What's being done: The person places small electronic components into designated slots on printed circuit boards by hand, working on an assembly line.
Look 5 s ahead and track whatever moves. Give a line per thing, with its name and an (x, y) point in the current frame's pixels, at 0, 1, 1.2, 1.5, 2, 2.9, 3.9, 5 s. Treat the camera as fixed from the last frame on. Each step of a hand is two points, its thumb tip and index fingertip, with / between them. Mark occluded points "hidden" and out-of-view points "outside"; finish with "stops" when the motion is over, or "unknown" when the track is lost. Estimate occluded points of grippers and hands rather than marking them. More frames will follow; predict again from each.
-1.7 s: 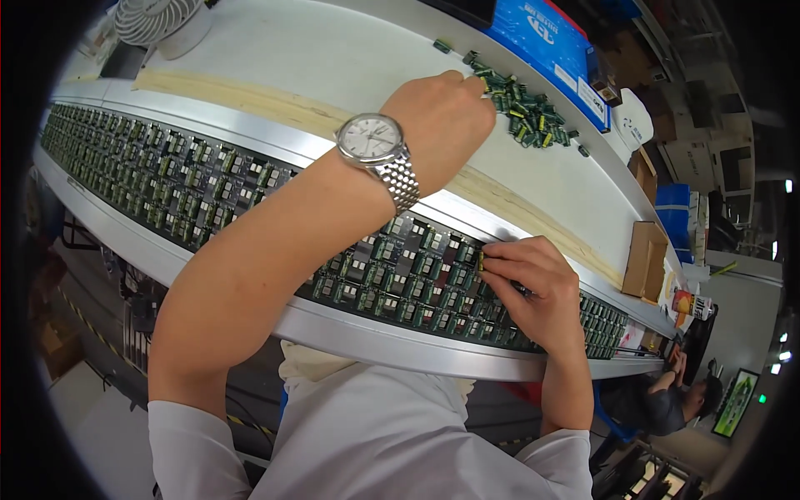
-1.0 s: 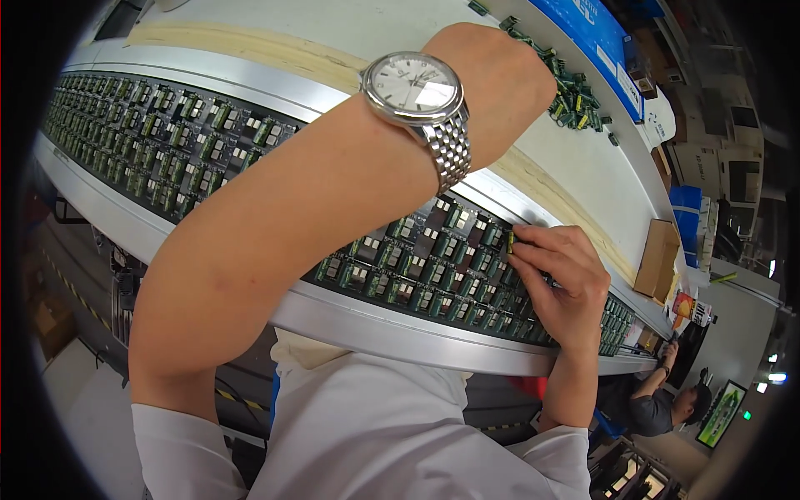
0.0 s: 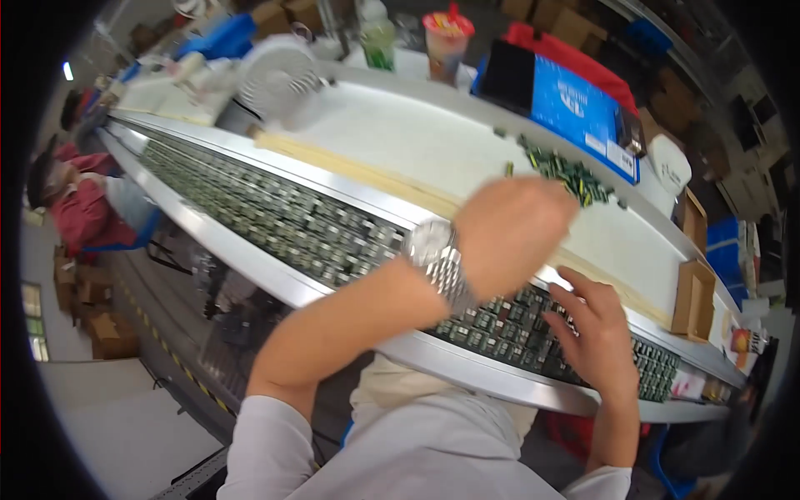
left hand: (552, 230)/(562, 212) (462, 376)/(499, 364) (443, 347)/(475, 332) (393, 375)/(414, 363) (368, 401)/(366, 399) outside (496, 170)/(497, 166) (551, 206)/(558, 213)
right hand: (552, 309)/(554, 288) (646, 402)/(654, 391) (649, 345)/(656, 332) (596, 357)/(600, 340) (644, 369)/(646, 356) (697, 397)/(698, 386) (537, 181)/(531, 176) (604, 280)/(602, 267)

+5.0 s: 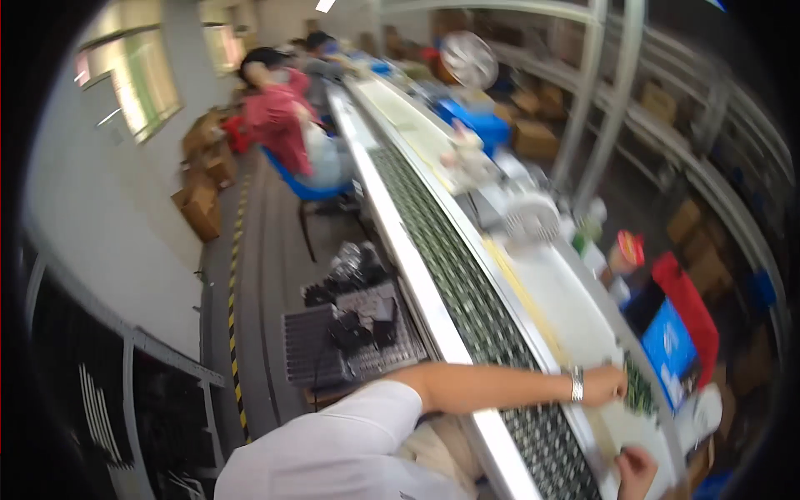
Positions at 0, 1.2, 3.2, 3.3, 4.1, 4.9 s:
left hand: (612, 393)/(613, 400) (626, 365)/(613, 367) (525, 405)/(542, 403) (525, 405)/(541, 403) (536, 415)/(536, 416) (524, 408)/(536, 409)
right hand: (615, 459)/(619, 450) (569, 437)/(572, 427) (633, 453)/(640, 441) (633, 454)/(640, 441) (619, 461)/(622, 452) (616, 457)/(621, 450)

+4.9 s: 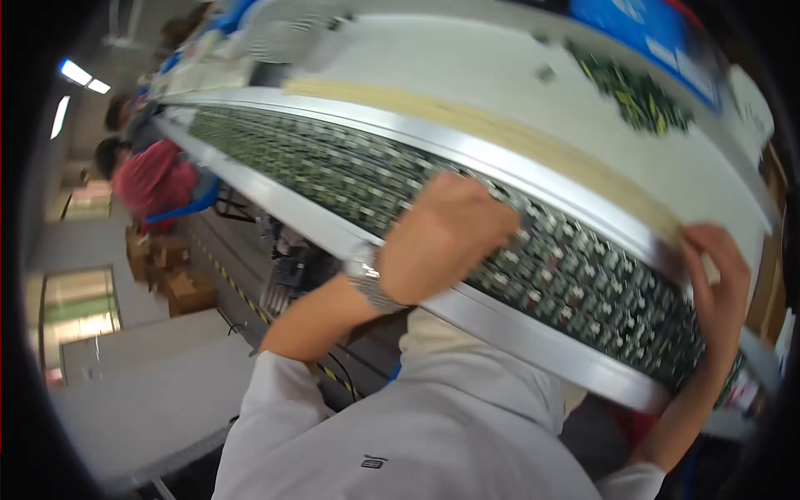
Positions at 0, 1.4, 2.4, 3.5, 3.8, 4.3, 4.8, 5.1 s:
green capacitor: hidden hidden (673, 311) (687, 304) (683, 311) (683, 311) (676, 310) hidden
green capacitor: (545, 74) (545, 74) (545, 74) hidden hidden hidden hidden (658, 182)
circuit board panel: (319, 162) (347, 142) (330, 148) (337, 155) stops
left hand: (501, 239)/(518, 232) (327, 121)/(317, 108) (318, 166)/(301, 152) (530, 59)/(525, 52) (502, 64)/(501, 60) (500, 71)/(510, 64) (532, 86)/(537, 73) (606, 157)/(618, 143)
right hand: (689, 256)/(692, 241) (682, 232)/(681, 216) (664, 333)/(668, 313) (686, 324)/(689, 308) (680, 329)/(684, 315) (679, 331)/(683, 316) (678, 330)/(679, 316) (716, 245)/(716, 221)

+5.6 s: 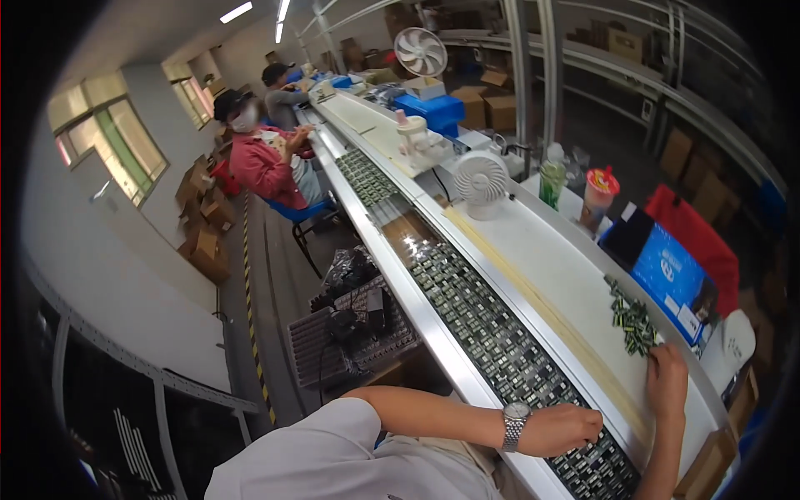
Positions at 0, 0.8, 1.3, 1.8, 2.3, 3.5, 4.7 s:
green capacitor: hidden hidden hidden (664, 422) hidden (599, 459) hidden
left hand: (575, 445)/(583, 443) (580, 440)/(583, 440) (563, 432)/(579, 428) (564, 434)/(585, 429) (569, 432)/(585, 430) (605, 332)/(610, 330) (573, 407)/(586, 405)
right hand: (650, 363)/(650, 355) (654, 371)/(654, 362) (657, 417)/(660, 409) (661, 432)/(663, 421) (645, 435)/(646, 426) (596, 471)/(599, 461) (658, 381)/(659, 373)

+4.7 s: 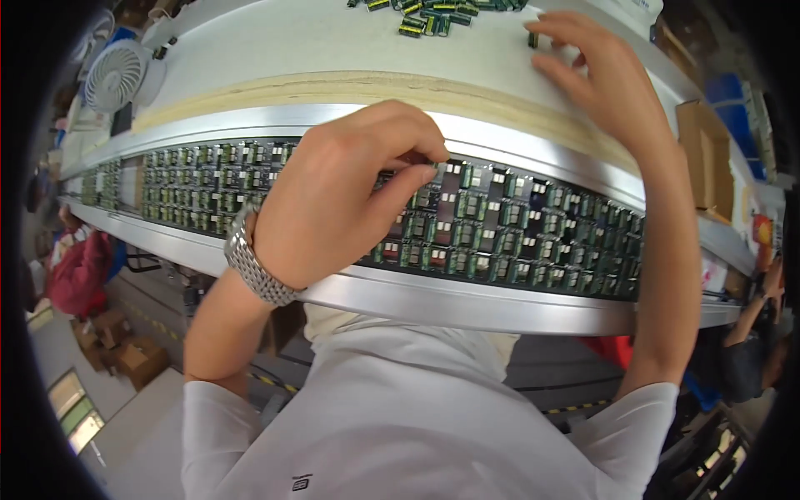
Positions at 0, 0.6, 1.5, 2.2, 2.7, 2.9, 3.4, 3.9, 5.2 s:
green capacitor: (440, 171) (425, 190) hidden hidden hidden hidden hidden hidden hidden
green capacitor: (534, 39) (594, 114) (546, 173) (529, 188) (530, 186) (534, 189) (531, 188) (529, 192) hidden
left hand: (422, 179)/(441, 161) (402, 208)/(418, 185) (418, 46)/(421, 38) (415, 60)/(418, 63) (427, 58)/(432, 60) (430, 56)/(437, 57) (443, 59)/(451, 60) (424, 70)/(428, 74) (437, 118)/(450, 106)
right hand: (548, 60)/(542, 50) (600, 128)/(584, 106) (562, 200)/(553, 180) (551, 209)/(547, 195) (556, 208)/(548, 194) (558, 211)/(550, 196) (554, 209)/(551, 194) (556, 210)/(549, 197) (515, 35)/(520, 23)

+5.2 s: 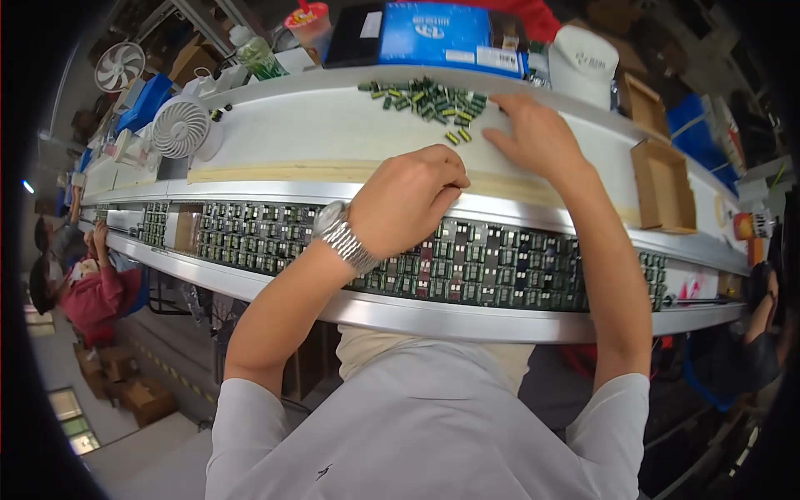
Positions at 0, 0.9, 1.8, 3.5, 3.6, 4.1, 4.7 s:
green capacitor: hidden (436, 154) (436, 154) hidden hidden hidden (439, 183)
left hand: (449, 199)/(457, 190) (432, 242)/(448, 225) (436, 230)/(449, 214) (436, 166)/(443, 161) (436, 166)/(444, 160) (438, 167)/(444, 161) (427, 192)/(435, 181)
right hand: (500, 124)/(504, 113) (522, 130)/(518, 129) (556, 187)/(550, 179) (516, 257)/(509, 246) (516, 257)/(509, 246) (516, 255)/(508, 245) (506, 254)/(497, 239)

